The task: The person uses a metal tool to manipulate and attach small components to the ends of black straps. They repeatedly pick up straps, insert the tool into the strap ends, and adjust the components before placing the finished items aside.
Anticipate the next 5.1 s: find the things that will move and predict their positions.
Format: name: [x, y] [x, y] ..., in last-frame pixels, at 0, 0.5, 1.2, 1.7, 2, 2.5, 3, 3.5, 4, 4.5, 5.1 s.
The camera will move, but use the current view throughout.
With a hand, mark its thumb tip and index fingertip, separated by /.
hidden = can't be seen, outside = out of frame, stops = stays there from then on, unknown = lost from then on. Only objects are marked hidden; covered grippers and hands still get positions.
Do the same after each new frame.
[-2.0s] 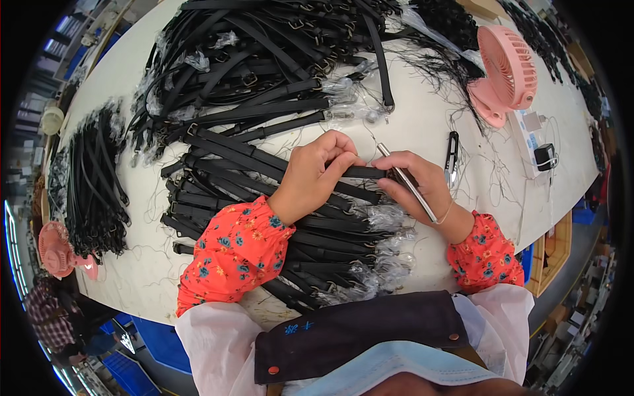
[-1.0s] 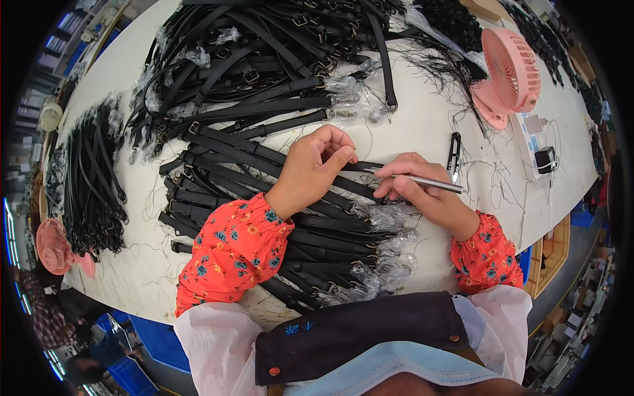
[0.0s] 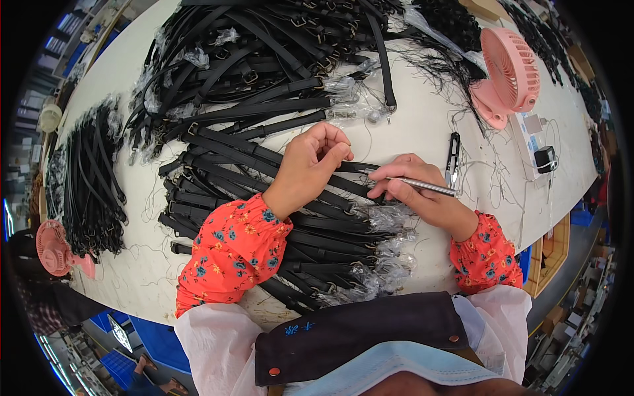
silver pen-shaped metal tool: [414, 183] [414, 178] [416, 176] [420, 175] [419, 175] [414, 175] [414, 175] [409, 178] [403, 210] [425, 186] [414, 179]
black strap with buckle: [280, 160] [281, 160] [279, 160] [278, 160] [276, 159] [277, 160] [272, 157] [265, 156] [275, 196] hidden hidden
black strap with buckle: [260, 131] [260, 131] [260, 131] [260, 131] [260, 131] [260, 131] [260, 131] [260, 131] [236, 144] [249, 164] [261, 173]
left hand: [347, 146]/[346, 145] [340, 162]/[338, 146] [342, 171]/[346, 166] [341, 174]/[345, 165] [337, 169]/[343, 164] [351, 164]/[351, 167] [341, 160]/[346, 133] [318, 168]/[322, 161] [304, 142]/[305, 116] [355, 165]/[351, 151] [364, 183]/[368, 171]
right hand: [391, 186]/[374, 177] [392, 182]/[381, 168] [394, 176]/[387, 159] [397, 172]/[390, 158] [396, 174]/[390, 158] [392, 172]/[386, 159] [389, 173]/[389, 159] [391, 174]/[384, 164] [386, 215]/[377, 210] [398, 179]/[392, 174] [397, 177]/[388, 167]

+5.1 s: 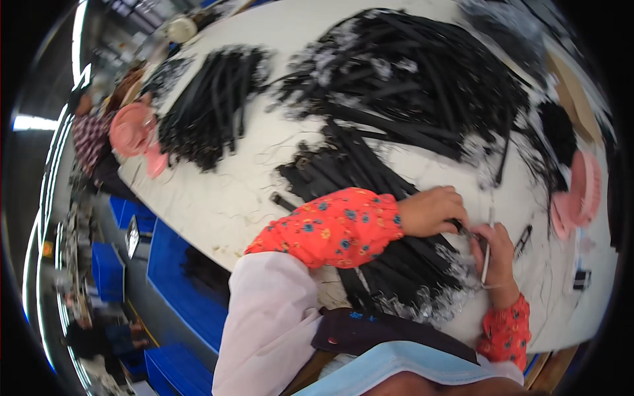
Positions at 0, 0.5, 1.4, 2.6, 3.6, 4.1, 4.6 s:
silver pen-shaped metal tool: [488, 247] [488, 245] [496, 237] [495, 238] [496, 240] [493, 248] [515, 222]
black strap with buckle: [398, 183] [402, 185] [411, 183] [412, 184] [414, 185] [392, 185] [413, 165]
left hand: [452, 234]/[459, 226] [449, 218]/[448, 215] [454, 218]/[451, 215] [454, 221]/[451, 217] [455, 216]/[453, 213] [452, 237]/[454, 223] [473, 215]/[473, 208]
right hand: [477, 241]/[476, 229] [475, 241]/[477, 228] [483, 230]/[467, 230] [483, 230]/[467, 230] [483, 232]/[467, 232] [477, 239]/[476, 224] [502, 217]/[503, 202]

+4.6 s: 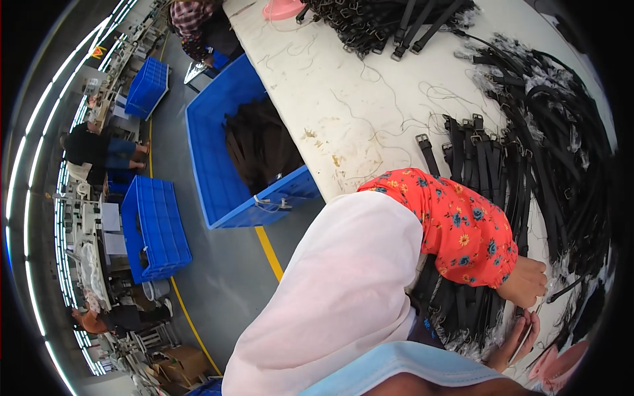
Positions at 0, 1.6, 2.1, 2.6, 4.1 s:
black strap with buckle: [524, 223] [518, 240] stops
left hand: [518, 301]/[522, 296] [507, 294]/[512, 293] stops
right hand: [524, 322]/[533, 312] [523, 332]/[516, 317] [518, 326]/[510, 314] stops

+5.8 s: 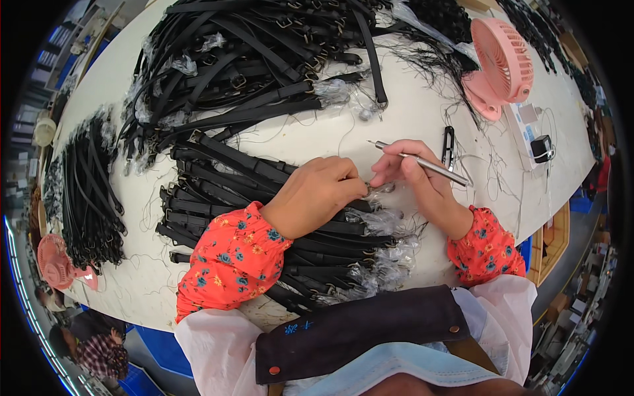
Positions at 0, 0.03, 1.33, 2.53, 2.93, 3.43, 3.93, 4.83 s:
silver pen-shaped metal tool: [421, 162] [421, 162] [404, 173] [406, 170] [407, 170] [417, 169] [418, 182] [412, 184]
left hand: [350, 195]/[359, 187] [351, 195]/[359, 188] [345, 177]/[340, 173] [345, 179]/[344, 173] [344, 179]/[345, 173] [334, 185]/[334, 169] [333, 182]/[334, 178] [333, 189]/[337, 185]
right hand: [408, 161]/[384, 152] [409, 158]/[385, 150] [386, 175]/[369, 183] [388, 171]/[368, 179] [388, 170]/[369, 178] [398, 168]/[377, 168] [394, 184]/[377, 177] [388, 187]/[372, 182]

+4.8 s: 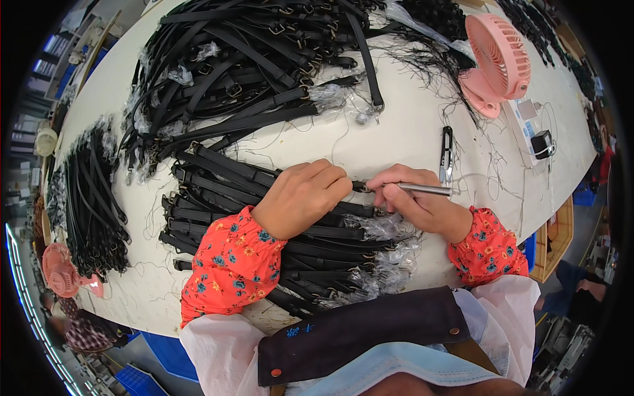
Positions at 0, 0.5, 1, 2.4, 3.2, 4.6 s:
silver pen-shaped metal tool: [411, 187] [406, 185] [406, 186] [397, 212] [391, 177] [411, 163]
black strap with buckle: [270, 174] [271, 174] [272, 174] [278, 199] hidden hidden
black strap with buckle: [247, 122] [247, 122] [247, 122] [232, 139] [269, 160] [274, 159]
left hand: [333, 194]/[336, 189] [333, 196]/[337, 189] [333, 196]/[337, 190] [293, 146]/[297, 126] [347, 190]/[353, 173] [356, 173]/[352, 170]
right hand: [386, 190]/[371, 185] [383, 186]/[369, 184] [383, 188]/[368, 186] [376, 221]/[364, 214] [378, 182]/[371, 171] [396, 161]/[379, 176]

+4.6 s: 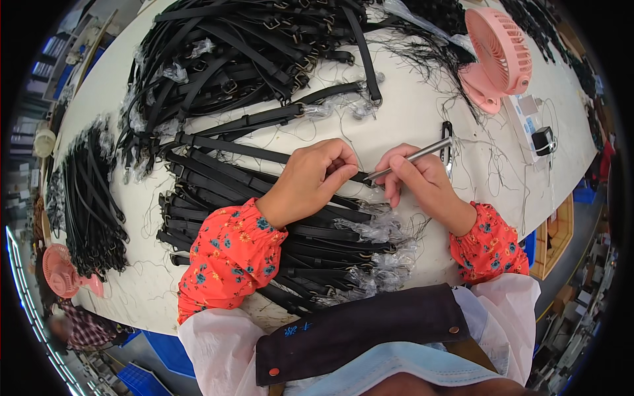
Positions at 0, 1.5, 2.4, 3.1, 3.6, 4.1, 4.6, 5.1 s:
silver pen-shaped metal tool: [410, 158] [413, 156] [409, 159] [409, 160] [419, 155] [423, 150] [430, 141] [418, 150]
black strap with buckle: [269, 155] [272, 159] [273, 159] [273, 160] [273, 162] [273, 168] [275, 160] [274, 159]
left hand: [354, 169]/[350, 166] [351, 177]/[354, 167] [353, 175]/[350, 173] [353, 176]/[350, 173] [340, 183]/[341, 173] [344, 185]/[342, 174] [356, 188]/[368, 166] [356, 173]/[357, 170]
right hand: [395, 157]/[377, 171] [397, 152]/[380, 167] [393, 157]/[380, 180] [393, 156]/[378, 176] [403, 152]/[382, 167] [412, 144]/[388, 148] [427, 130]/[401, 140] [412, 142]/[390, 163]

